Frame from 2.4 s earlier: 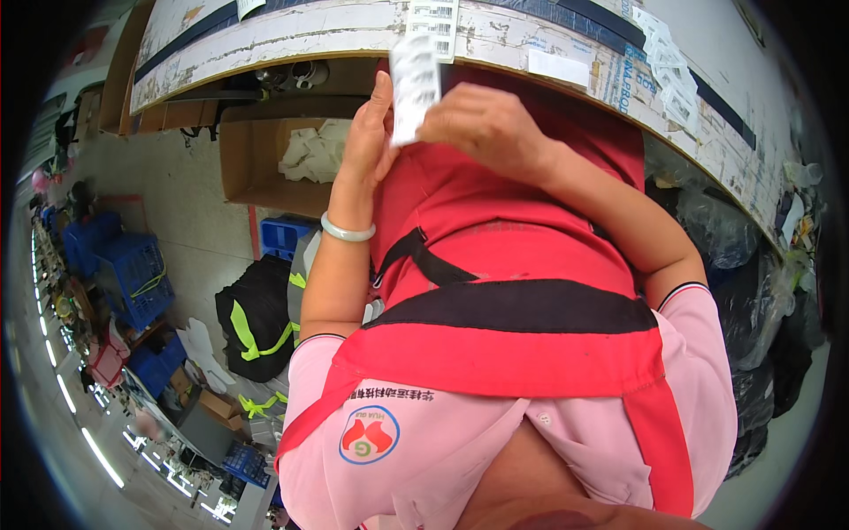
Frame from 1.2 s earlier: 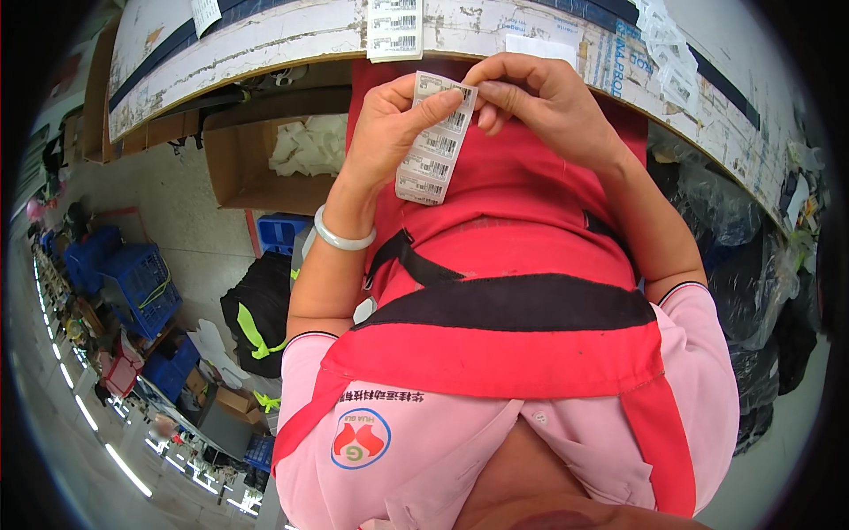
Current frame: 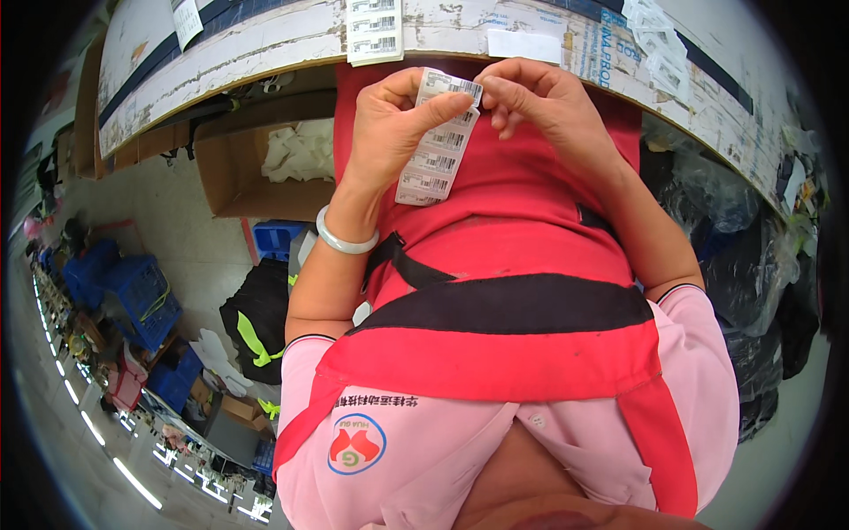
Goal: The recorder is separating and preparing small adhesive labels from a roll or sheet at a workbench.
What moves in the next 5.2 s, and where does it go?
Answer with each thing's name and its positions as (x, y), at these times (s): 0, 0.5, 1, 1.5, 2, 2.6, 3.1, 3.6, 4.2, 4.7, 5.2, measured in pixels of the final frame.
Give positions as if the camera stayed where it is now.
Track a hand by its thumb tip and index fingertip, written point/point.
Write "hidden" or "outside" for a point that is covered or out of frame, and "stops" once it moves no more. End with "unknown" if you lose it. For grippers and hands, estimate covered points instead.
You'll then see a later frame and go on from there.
barcode label strip: (436, 139) (477, 128) (473, 129) (473, 131) (470, 131) (466, 131) (480, 130) (459, 129) (451, 128) stops
small barcode label: (451, 87) (530, 31) (520, 45) (518, 45) (517, 45) (667, 61) (676, 80) hidden hidden hidden hidden
small barcode label: hidden hidden hidden hidden hidden hidden (508, 93) (475, 103) (520, 45) stops
right hand: (491, 83)/(478, 89) (554, 30)/(551, 33) (540, 37)/(540, 44) (535, 36)/(537, 45) (531, 35)/(534, 44) (680, 66)/(679, 71) (554, 82)/(540, 78) (493, 115)/(495, 108) (540, 38)/(539, 45) (536, 37)/(535, 44) (531, 36)/(533, 46)

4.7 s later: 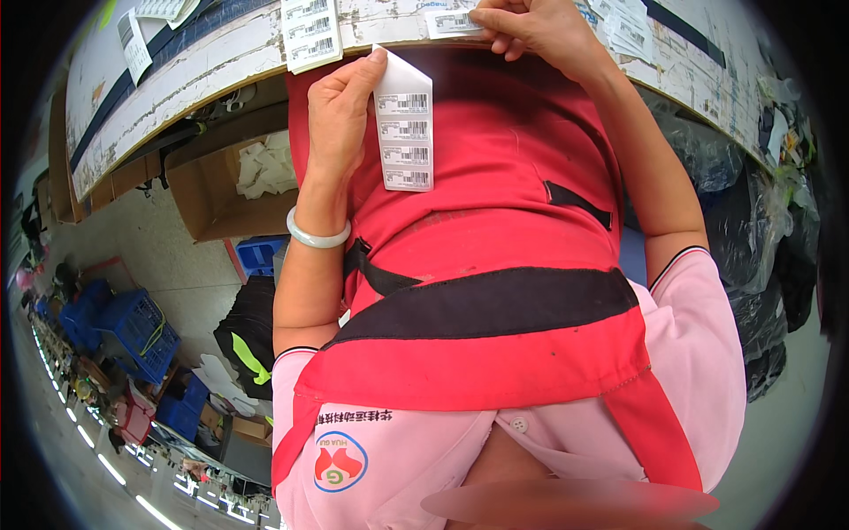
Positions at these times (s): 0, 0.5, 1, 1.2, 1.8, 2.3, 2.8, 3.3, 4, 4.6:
barcode label strip: (403, 121) (403, 123) (399, 120) (394, 120) (410, 111) (423, 130) (439, 131) (440, 133) (417, 123) (419, 125)
small barcode label: (456, 23) (454, 24) (568, 7) (625, 37) (629, 33) hidden hidden hidden hidden hidden
small barcode label: hidden hidden hidden hidden (409, 95) (402, 99) (415, 96) (417, 101) (461, 21) (454, 24)
left hand: (377, 56)/(398, 65) (377, 58)/(398, 68) (368, 60)/(388, 64) (353, 58)/(376, 60) (371, 48)/(390, 44) (425, 107)/(427, 83) (440, 100)/(438, 81) (442, 104)/(439, 88) (405, 64)/(423, 73) (409, 73)/(425, 74)
right hand: (480, 13)/(481, 21) (474, 13)/(479, 24) (588, 6)/(587, 16) (630, 29)/(637, 39) (445, 107)/(438, 104) (444, 102)/(439, 106) (449, 85)/(447, 82) (447, 90)/(447, 85) (484, 9)/(484, 17) (479, 10)/(481, 19)

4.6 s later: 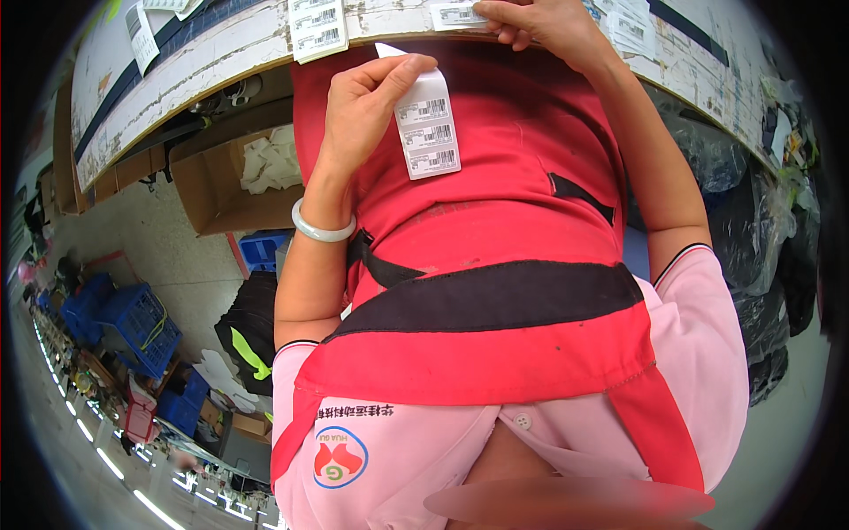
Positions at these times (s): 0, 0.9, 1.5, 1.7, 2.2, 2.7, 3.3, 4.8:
barcode label strip: (424, 115) (417, 111) (438, 93) (436, 102) (428, 107) (428, 106) (431, 107) (431, 82)
small barcode label: (459, 15) (629, 34) (637, 34) hidden hidden hidden hidden hidden
small barcode label: hidden (424, 101) (432, 68) (422, 80) (478, 7) (461, 13) (462, 15) (638, 30)
left hand: (415, 63)/(431, 66) (412, 81)/(421, 66) (429, 75)/(438, 58) (438, 93)/(439, 72) (412, 63)/(436, 78) (417, 68)/(436, 77) (421, 71)/(438, 77) (431, 75)/(439, 61)
right hand: (484, 4)/(486, 12) (636, 36)/(648, 47) (455, 84)/(453, 92) (458, 72)/(453, 75) (500, 1)/(500, 9) (485, 3)/(486, 11) (479, 1)/(485, 12) (473, 103)/(471, 105)

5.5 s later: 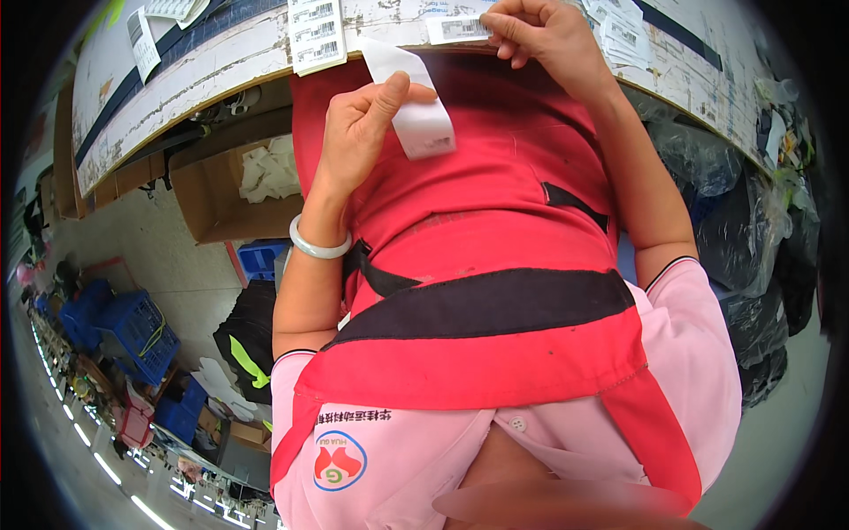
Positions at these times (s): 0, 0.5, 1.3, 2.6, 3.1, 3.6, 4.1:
barcode label strip: (414, 106) (416, 105) (420, 105) hidden (406, 96) (400, 96) (412, 109)
small barcode label: (463, 28) (459, 28) (467, 26) outside hidden hidden hidden
small barcode label: (430, 146) (430, 143) (434, 144) hidden (434, 127) (416, 112) (476, 0)
pile of loose barcode labels: (620, 29) (620, 29) (620, 29) outside outside stops
right hand: (491, 16)/(491, 24) (481, 15)/(484, 23) (499, 13)/(497, 23) (604, 5)/outside (526, 63)/(521, 52) (449, 104)/(445, 105) (504, 8)/(495, 5)

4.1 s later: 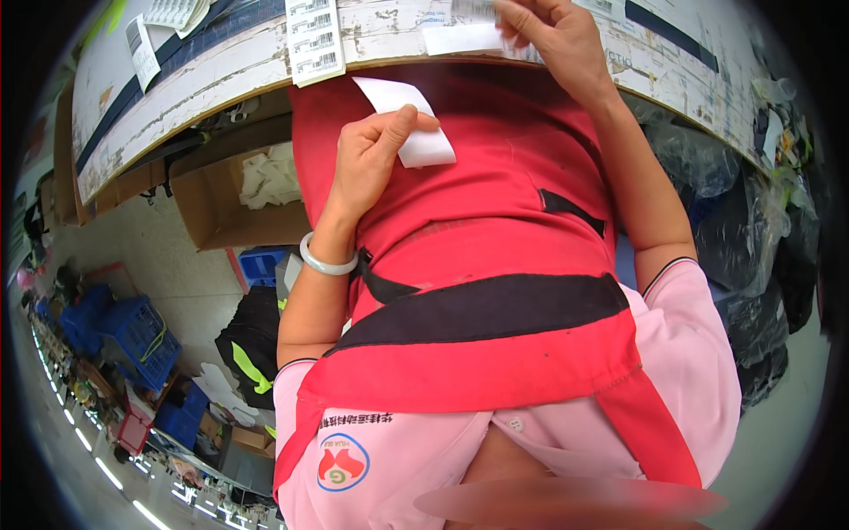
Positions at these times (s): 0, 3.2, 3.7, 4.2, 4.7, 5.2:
barcode label strip: (413, 119) (418, 118) (418, 117) (419, 118) (422, 119) (384, 135)
small barcode label: (475, 9) (465, 33) (460, 35) (458, 35) (461, 36) (591, 1)
left hand: (410, 109)/(434, 128) (429, 117)/(440, 120) (429, 117)/(440, 120) (429, 117)/(441, 120) (431, 120)/(442, 120) (387, 138)/(394, 122)
right hand: (503, 17)/(494, 14) (489, 21)/(491, 28) (481, 25)/(484, 33) (478, 24)/(480, 34) (486, 25)/(487, 33) (612, 13)/(621, 15)

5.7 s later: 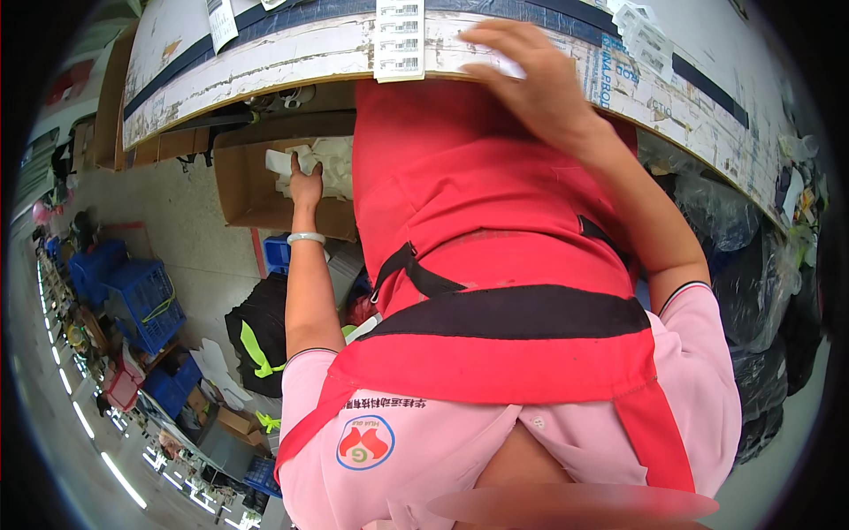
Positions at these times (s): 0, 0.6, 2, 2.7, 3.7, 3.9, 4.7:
barcode label strip: (399, 38) (382, 105) (466, 151) (471, 139) (474, 142) (476, 142) (483, 138)
small barcode label: hidden hidden (476, 112) (526, 68) (523, 69) (522, 68) (660, 59)
left hand: (317, 163)/(291, 152) (362, 102)/(390, 103) (489, 127)/(485, 124) (470, 110)/(479, 109) (474, 113)/(482, 115) (476, 114)/(483, 115) (478, 107)/(486, 106)
right hand: (472, 67)/(465, 34) (418, 148)/(409, 137) (507, 111)/(498, 118) (546, 64)/(545, 69) (541, 65)/(545, 72) (539, 64)/(544, 74) (655, 65)/(664, 66)

